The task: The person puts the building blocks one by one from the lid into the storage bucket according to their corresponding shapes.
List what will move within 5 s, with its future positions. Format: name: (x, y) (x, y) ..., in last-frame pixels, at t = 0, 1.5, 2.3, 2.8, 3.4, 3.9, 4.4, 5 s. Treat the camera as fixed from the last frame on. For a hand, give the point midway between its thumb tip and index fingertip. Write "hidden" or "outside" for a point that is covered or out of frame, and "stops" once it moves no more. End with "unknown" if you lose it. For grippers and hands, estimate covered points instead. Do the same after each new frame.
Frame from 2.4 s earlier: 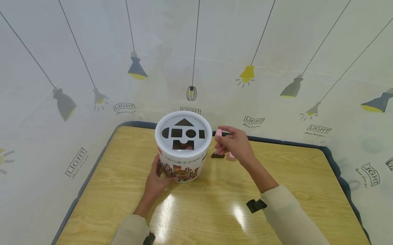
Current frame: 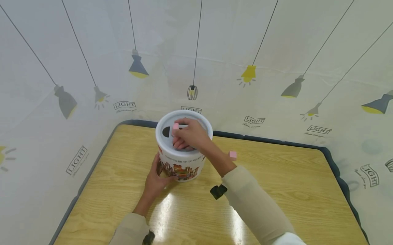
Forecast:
right hand: (174, 128) (185, 122) (207, 120) (222, 122) (231, 137) (231, 146) (230, 151) (229, 151)

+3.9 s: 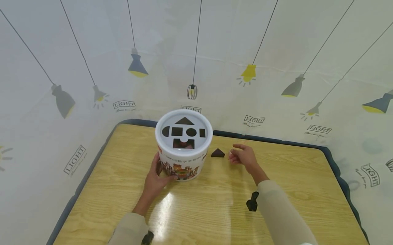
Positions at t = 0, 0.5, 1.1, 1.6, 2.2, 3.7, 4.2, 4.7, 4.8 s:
pink cube block: (232, 155) (232, 155) (232, 152) (231, 148) (228, 140) (216, 128) (205, 126) (199, 124) (197, 124)
right hand: (231, 146) (230, 151) (229, 150) (227, 146) (224, 139) (212, 127) (202, 126) (195, 125) (194, 125)

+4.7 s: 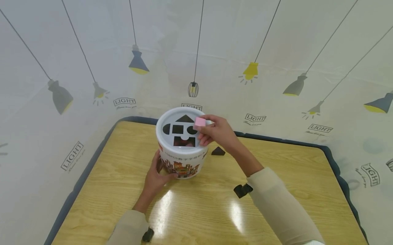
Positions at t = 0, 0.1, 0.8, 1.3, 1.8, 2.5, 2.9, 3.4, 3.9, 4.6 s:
pink cube block: (200, 122) (198, 123) (186, 124) (180, 125) hidden hidden hidden hidden hidden hidden
right hand: (197, 123) (195, 123) (183, 126) (178, 127) (178, 127) (185, 123) (200, 120) (217, 118) (223, 127) (220, 143)

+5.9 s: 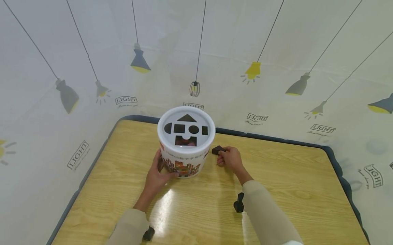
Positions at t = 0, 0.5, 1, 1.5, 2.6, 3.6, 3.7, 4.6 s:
dark brown triangular block: (218, 150) (219, 148) (221, 142) (222, 137) (222, 127) (218, 117) (216, 117) (203, 114)
right hand: (219, 149) (220, 147) (221, 142) (223, 137) (223, 127) (219, 119) (218, 118) (205, 116)

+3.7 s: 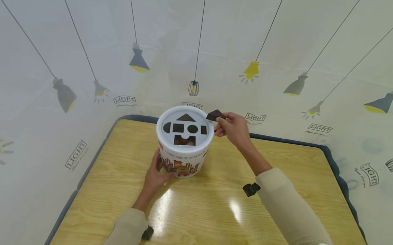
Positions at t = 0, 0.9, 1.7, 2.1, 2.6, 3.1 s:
dark brown triangular block: (216, 116) (203, 113) (193, 113) (190, 114) (188, 114) hidden
right hand: (216, 118) (204, 115) (195, 116) (192, 117) stops

